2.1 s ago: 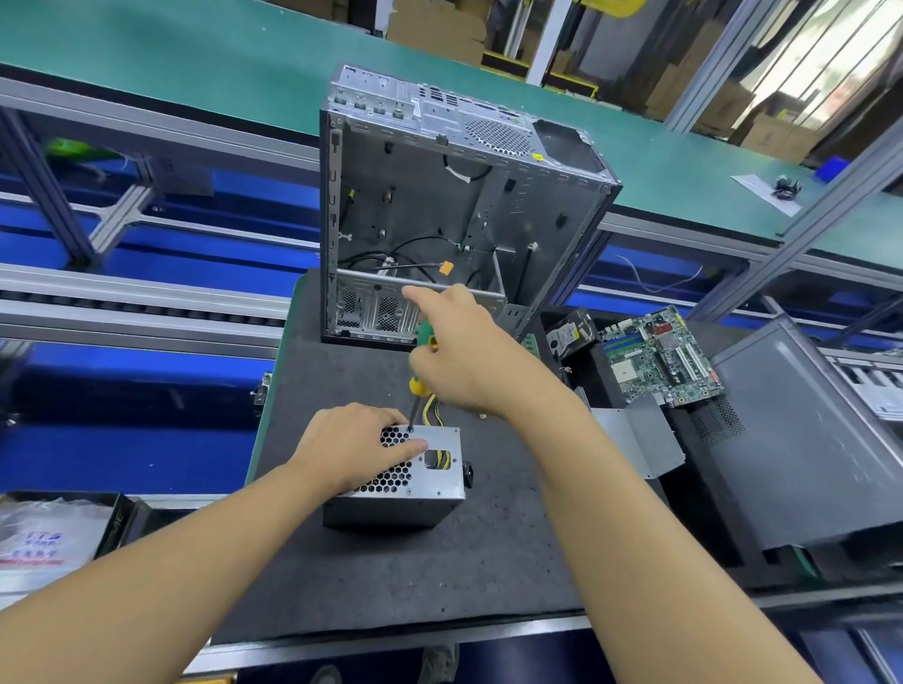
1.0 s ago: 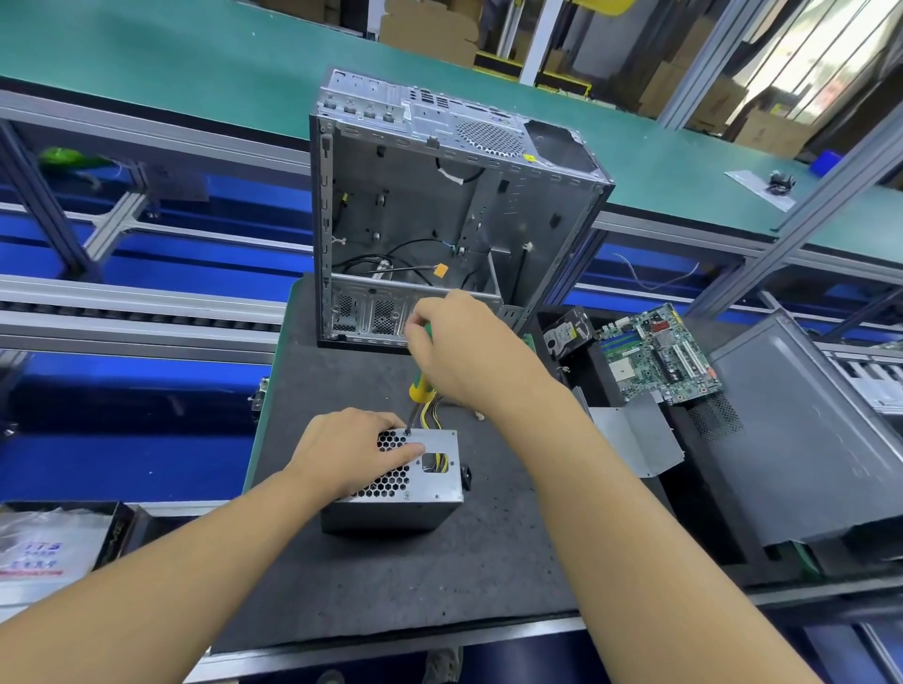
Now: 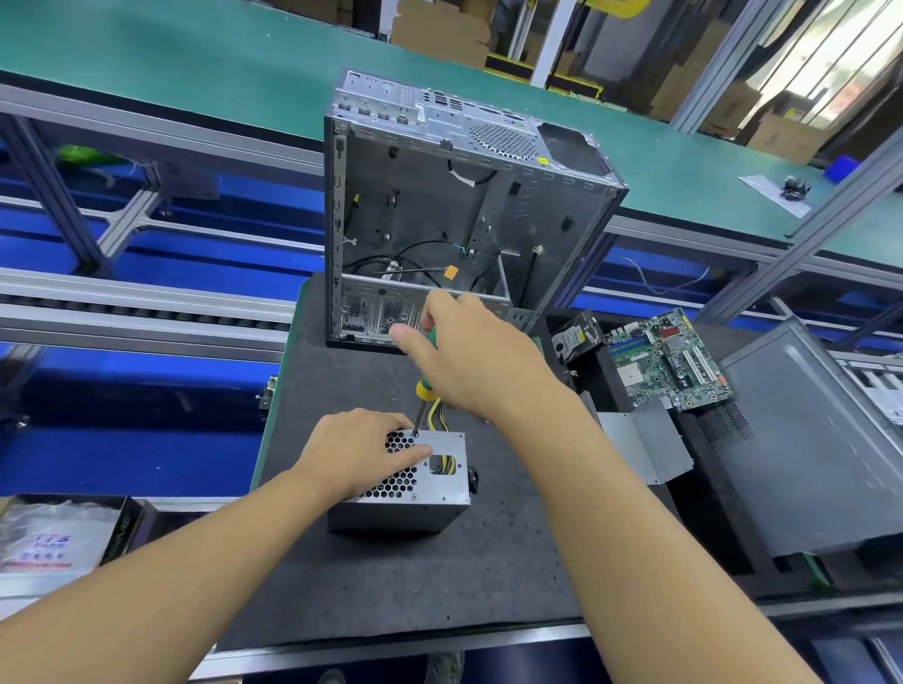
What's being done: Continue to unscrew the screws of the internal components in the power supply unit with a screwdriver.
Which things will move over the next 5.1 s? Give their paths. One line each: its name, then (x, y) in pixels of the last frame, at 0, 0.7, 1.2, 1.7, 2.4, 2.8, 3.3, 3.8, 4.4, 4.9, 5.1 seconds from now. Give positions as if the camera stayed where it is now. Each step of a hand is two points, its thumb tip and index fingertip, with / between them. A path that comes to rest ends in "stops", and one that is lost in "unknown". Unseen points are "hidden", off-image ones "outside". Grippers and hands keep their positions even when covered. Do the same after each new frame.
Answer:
green and yellow screwdriver: (425, 382) (427, 380) (425, 377) (423, 380) (423, 387) (423, 372) (518, 356) (639, 425) (622, 403) (609, 387) (557, 365)
left hand: (427, 441)/(409, 422) (412, 428)/(409, 424) (411, 429)/(411, 425) (413, 429)/(408, 425) (413, 427)/(411, 423) (415, 420)/(409, 424) (463, 367)/(468, 368) (599, 416)/(604, 426) (620, 456)/(625, 466) (514, 472)/(510, 416) (394, 523)/(430, 410)
right hand: (400, 324)/(431, 332) (417, 324)/(416, 333) (407, 322)/(423, 307) (397, 326)/(415, 337) (421, 346)/(399, 318) (419, 336)/(414, 312) (504, 356)/(493, 341) (604, 419)/(608, 416) (670, 503)/(651, 492) (616, 394)/(593, 380) (552, 370)/(538, 358)

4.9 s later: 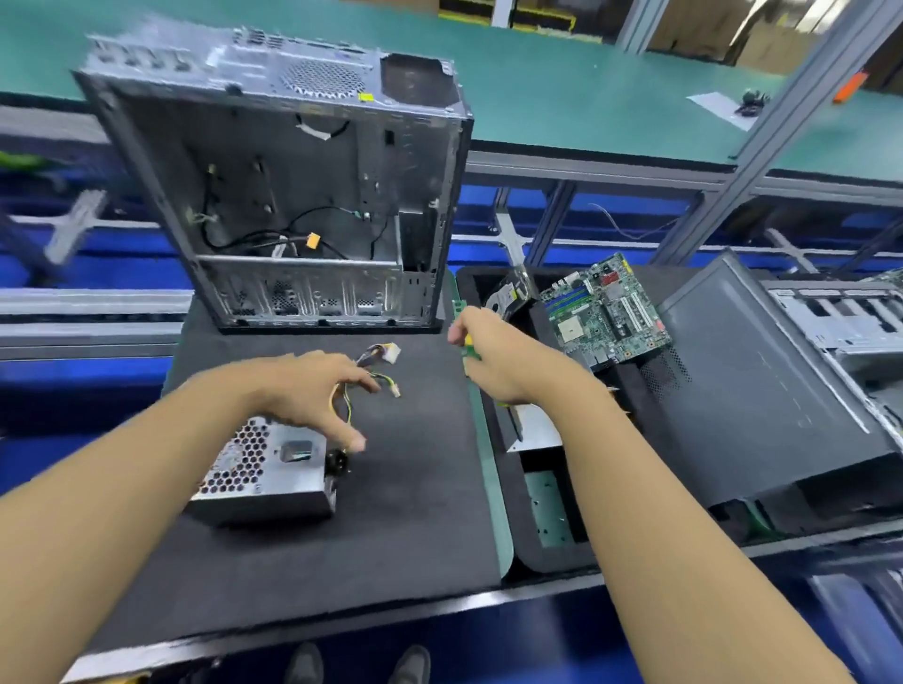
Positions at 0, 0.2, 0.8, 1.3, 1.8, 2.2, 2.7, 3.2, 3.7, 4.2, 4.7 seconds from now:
green and yellow screwdriver: (470, 348) (395, 331) (270, 332) (257, 374) (261, 380) (256, 369) (248, 376) (243, 383) (239, 385) (237, 390) (244, 395)
grey power supply unit: (264, 472) (244, 472) (274, 435) (261, 441) (265, 444) (263, 440) (259, 441) (261, 441) (262, 443) stops
left hand: (362, 451)/(380, 390) (226, 519)/(293, 392) (239, 471)/(274, 371) (272, 440)/(273, 443) (280, 442)/(277, 441) (275, 439)/(274, 437) (277, 439)/(271, 440) (276, 445)/(271, 442) (280, 440)/(274, 442) (277, 445)/(276, 443) (247, 453)/(286, 435)
right hand: (478, 356)/(452, 343) (389, 338)/(374, 326) (246, 273)/(259, 274) (236, 321)/(250, 323) (236, 331)/(251, 329) (231, 322)/(243, 320) (220, 338)/(232, 330) (207, 348)/(229, 344) (214, 358)/(214, 341) (216, 364)/(215, 351) (205, 355)/(215, 337)

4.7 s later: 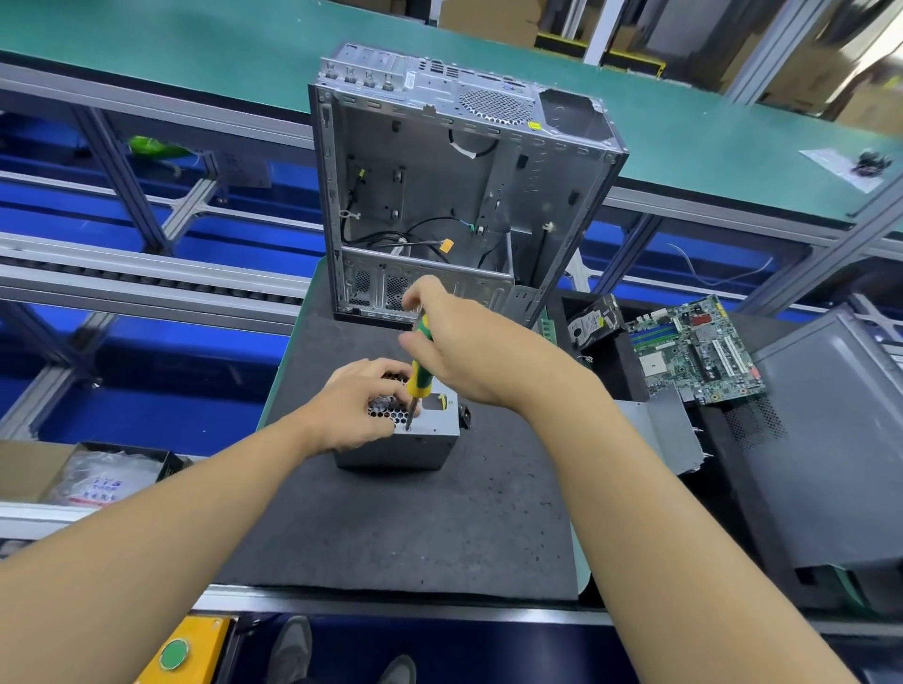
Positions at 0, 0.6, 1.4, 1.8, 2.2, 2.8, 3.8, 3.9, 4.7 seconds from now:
left hand: (385, 425)/(414, 417) (410, 425)/(418, 428) (402, 425)/(404, 425) (399, 422)/(405, 418) (388, 413)/(410, 409) (386, 417)/(409, 416) (399, 426)/(402, 427) stops
right hand: (400, 331)/(402, 317) (391, 322)/(388, 338) (395, 329)/(381, 329) (407, 324)/(412, 298) (402, 329)/(402, 305) (438, 319)/(408, 303) (425, 323)/(401, 300) (407, 321)/(401, 306) (423, 316)/(412, 301)

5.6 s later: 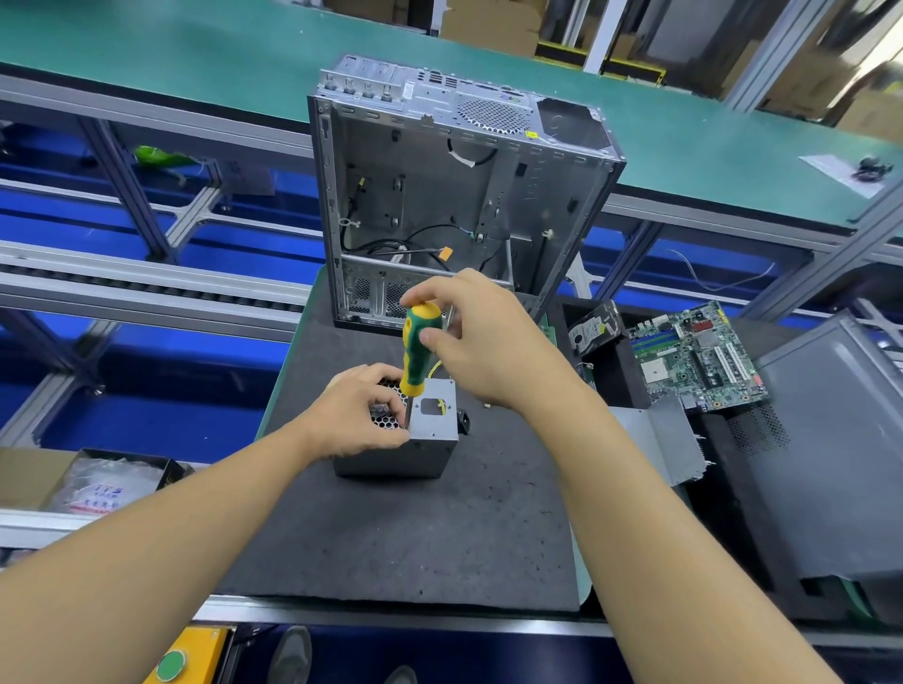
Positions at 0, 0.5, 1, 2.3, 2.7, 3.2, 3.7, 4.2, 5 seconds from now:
green and yellow screwdriver: (416, 362) (421, 363) (421, 363) (490, 325) (637, 386) (751, 448) (657, 353) (422, 317) (359, 346)
left hand: (404, 437)/(397, 434) (408, 438)/(400, 433) (395, 435)/(403, 433) (424, 410)/(424, 406) (566, 439)/(567, 445) (630, 497)/(644, 502) (545, 415)/(551, 407) (330, 461)/(365, 368) (329, 449)/(360, 371)
right hand: (426, 327)/(402, 299) (423, 323)/(402, 290) (431, 328)/(397, 318) (499, 310)/(489, 277) (639, 377)/(630, 349) (756, 436)/(751, 406) (658, 321)/(674, 287) (418, 280)/(429, 254) (354, 316)/(357, 289)

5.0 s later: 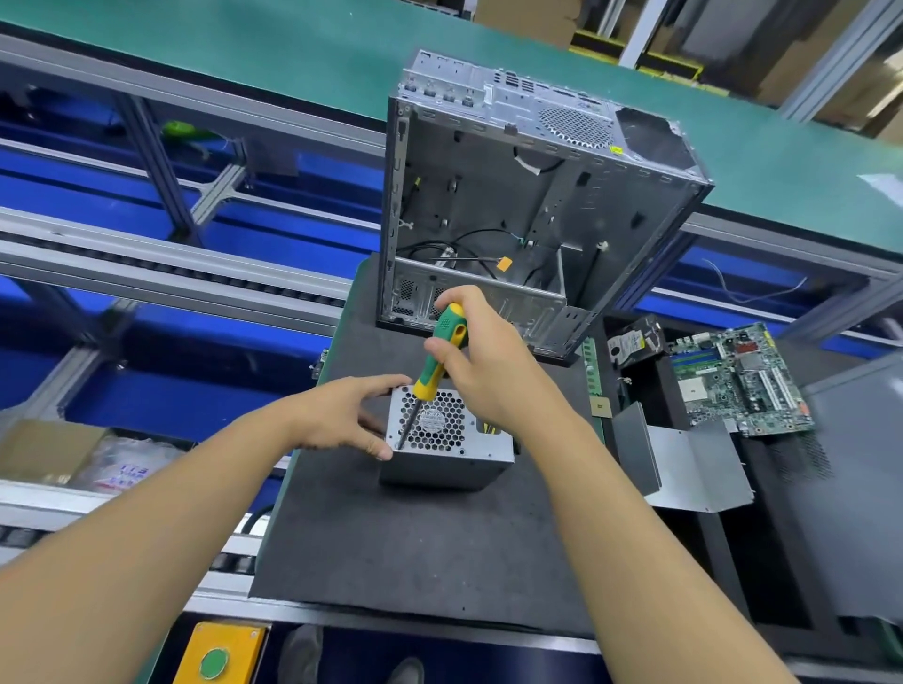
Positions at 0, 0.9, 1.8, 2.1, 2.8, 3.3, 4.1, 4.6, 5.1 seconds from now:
green and yellow screwdriver: (433, 367) (422, 370) (414, 383) (418, 388) (403, 381) (418, 389) (419, 385) (421, 389) (412, 380)
left hand: (384, 462)/(414, 383) (394, 459)/(418, 385) (399, 461)/(425, 397) (401, 460)/(426, 394) (402, 459)/(420, 402) (403, 459)/(423, 396) (400, 459)/(424, 397) (402, 455)/(402, 447) (396, 447)/(398, 424)
right hand: (430, 335)/(434, 307) (405, 354)/(421, 319) (413, 363)/(395, 344) (439, 364)/(393, 364) (409, 361)/(389, 331) (379, 355)/(398, 348) (443, 352)/(388, 348) (420, 346)/(389, 323) (434, 342)/(387, 321)

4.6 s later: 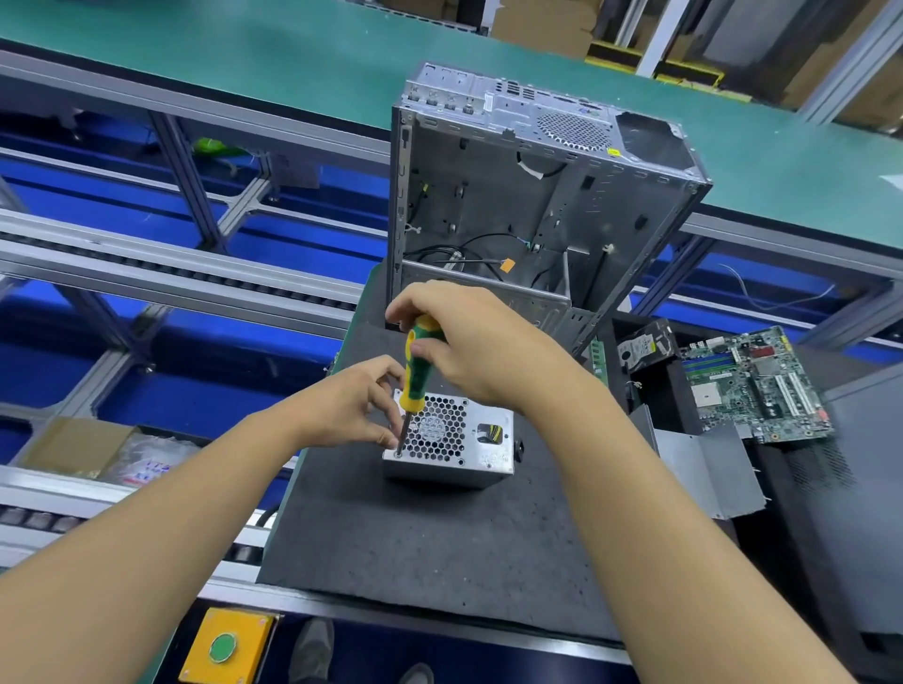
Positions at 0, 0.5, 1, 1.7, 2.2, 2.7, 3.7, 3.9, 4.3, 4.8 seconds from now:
green and yellow screwdriver: (416, 379) (407, 371) (410, 376) (415, 382) (416, 372) (415, 375) (409, 374) (408, 373) (412, 366) (474, 345)
left hand: (402, 448)/(403, 440) (398, 440)/(400, 418) (401, 441)/(404, 432) stops
right hand: (415, 339)/(386, 317) (429, 335)/(385, 314) (393, 338)/(385, 338) (415, 359)/(396, 360) (416, 353)/(391, 331) (392, 332)/(386, 335) (414, 357)/(389, 326) (386, 352)/(391, 344) (394, 367)/(385, 349) (482, 317)/(469, 293)

